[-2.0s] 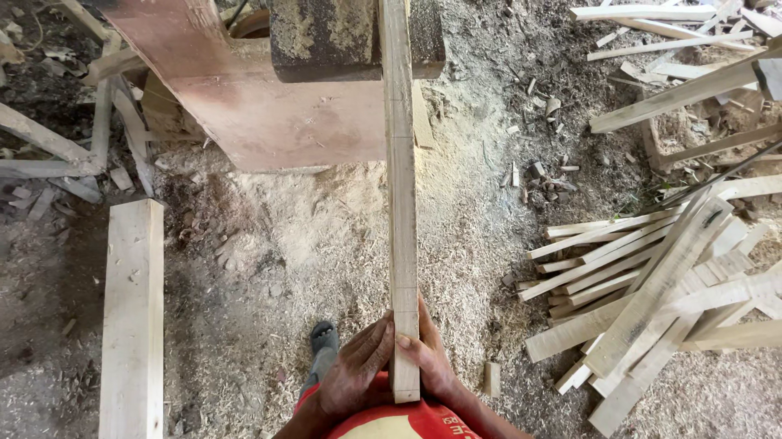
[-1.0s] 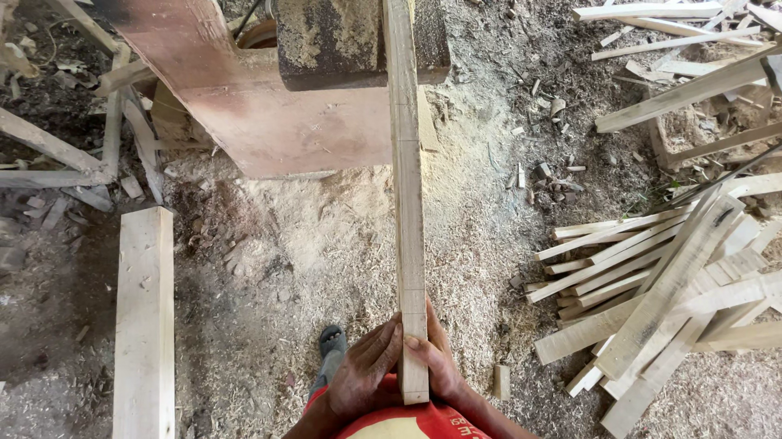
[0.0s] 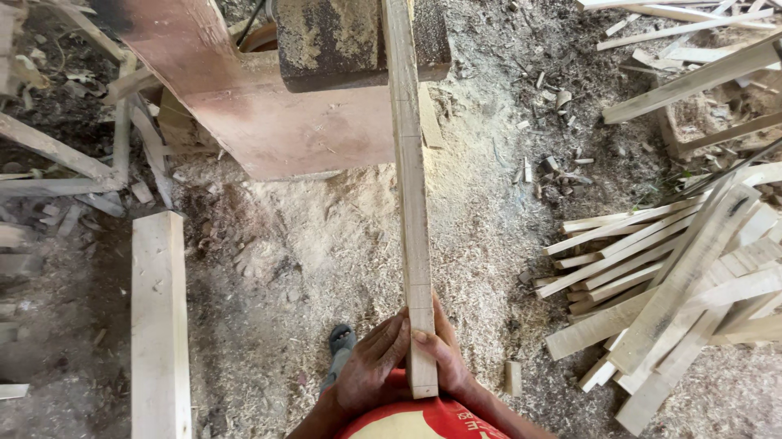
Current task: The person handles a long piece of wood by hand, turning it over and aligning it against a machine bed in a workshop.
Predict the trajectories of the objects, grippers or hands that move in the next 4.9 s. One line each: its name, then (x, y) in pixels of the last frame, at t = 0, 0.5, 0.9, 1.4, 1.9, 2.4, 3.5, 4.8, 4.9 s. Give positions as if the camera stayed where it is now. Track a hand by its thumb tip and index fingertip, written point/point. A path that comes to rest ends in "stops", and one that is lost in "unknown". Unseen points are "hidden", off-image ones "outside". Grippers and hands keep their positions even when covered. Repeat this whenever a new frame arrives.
left hand: (422, 388)/(409, 320) (416, 371)/(412, 320) (412, 346)/(418, 317) (421, 348)/(421, 315) (434, 383)/(421, 314) (433, 387)/(421, 313) (413, 354)/(416, 316) (422, 375)/(412, 314) (423, 381)/(412, 314)
right hand: (421, 336)/(418, 292) (423, 336)/(419, 293) (424, 332)/(427, 288) (429, 333)/(431, 283) (430, 328)/(428, 284) (431, 327)/(425, 288) stops

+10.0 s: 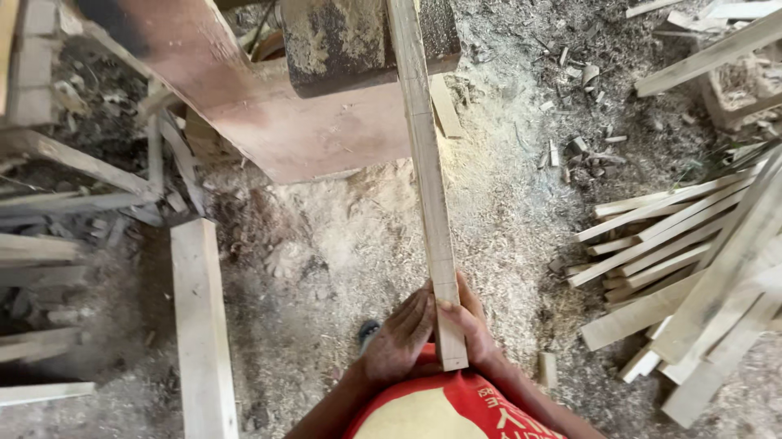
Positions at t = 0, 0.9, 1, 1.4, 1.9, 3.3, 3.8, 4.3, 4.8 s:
left hand: (446, 355)/(432, 298) (456, 363)/(440, 293) (456, 361)/(440, 293) (455, 355)/(439, 292) (452, 347)/(441, 292) (438, 328)/(441, 292) (436, 327)/(438, 291) (451, 342)/(438, 285) (452, 349)/(436, 284)
right hand: (445, 304)/(441, 269) (453, 302)/(450, 263) (453, 303)/(451, 264) (453, 301)/(452, 262) (455, 299)/(452, 263) (454, 298)/(450, 264) (454, 295)/(451, 263) stops

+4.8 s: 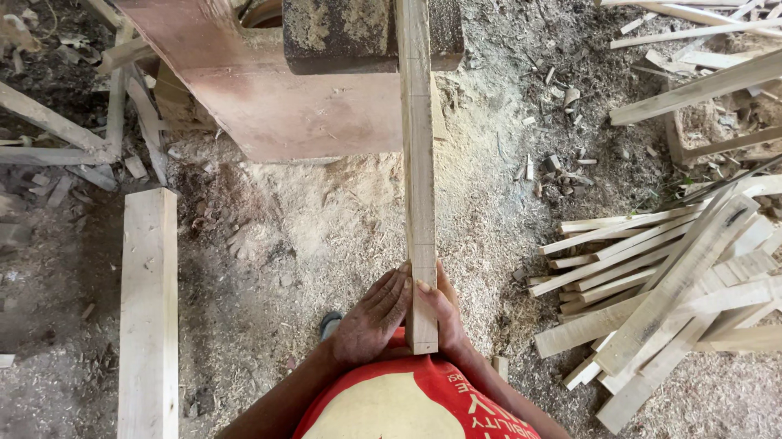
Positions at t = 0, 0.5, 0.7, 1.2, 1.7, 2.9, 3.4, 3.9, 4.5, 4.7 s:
left hand: (420, 345)/(410, 280) (414, 335)/(411, 283) (406, 321)/(412, 286) (409, 324)/(413, 285) (417, 333)/(414, 284) (410, 320)/(415, 282) (408, 314)/(413, 279) (418, 332)/(414, 280) (413, 321)/(412, 277) (416, 329)/(412, 277)

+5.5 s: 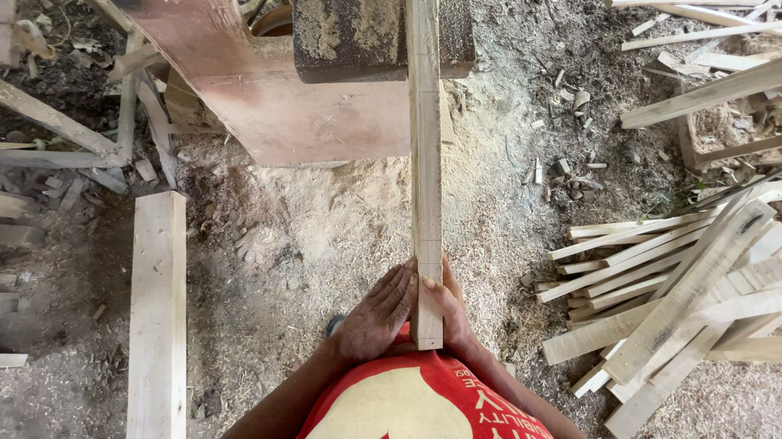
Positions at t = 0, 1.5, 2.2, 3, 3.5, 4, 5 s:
left hand: (410, 314)/(416, 276) (422, 336)/(413, 273) (429, 333)/(412, 262) (426, 342)/(416, 275) (434, 338)/(425, 281) stops
right hand: (427, 283)/(421, 256) (426, 280)/(421, 253) (423, 274)/(430, 242) (424, 308)/(433, 267) (427, 314)/(437, 259) (430, 309)/(438, 261) (431, 308)/(440, 259)

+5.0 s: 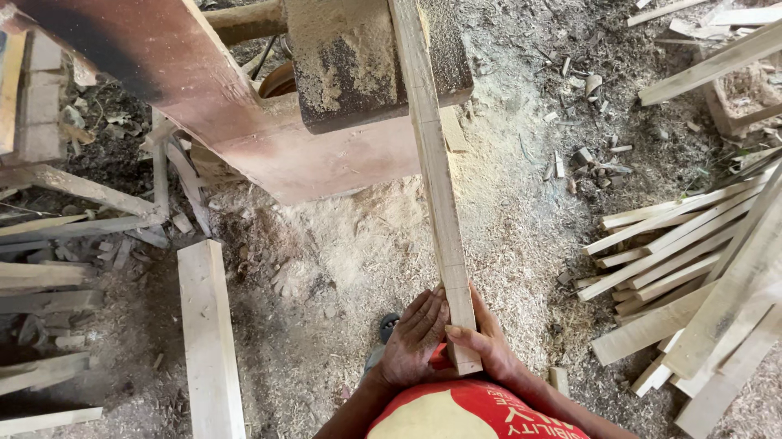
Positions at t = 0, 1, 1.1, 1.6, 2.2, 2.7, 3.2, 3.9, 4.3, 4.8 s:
left hand: (464, 362)/(445, 302) (461, 360)/(445, 303) (462, 361)/(445, 303) (454, 349)/(444, 302) (457, 353)/(444, 303) (454, 351)/(443, 304) (458, 356)/(443, 304) (454, 343)/(443, 301) (449, 339)/(444, 300) (448, 338)/(443, 301)

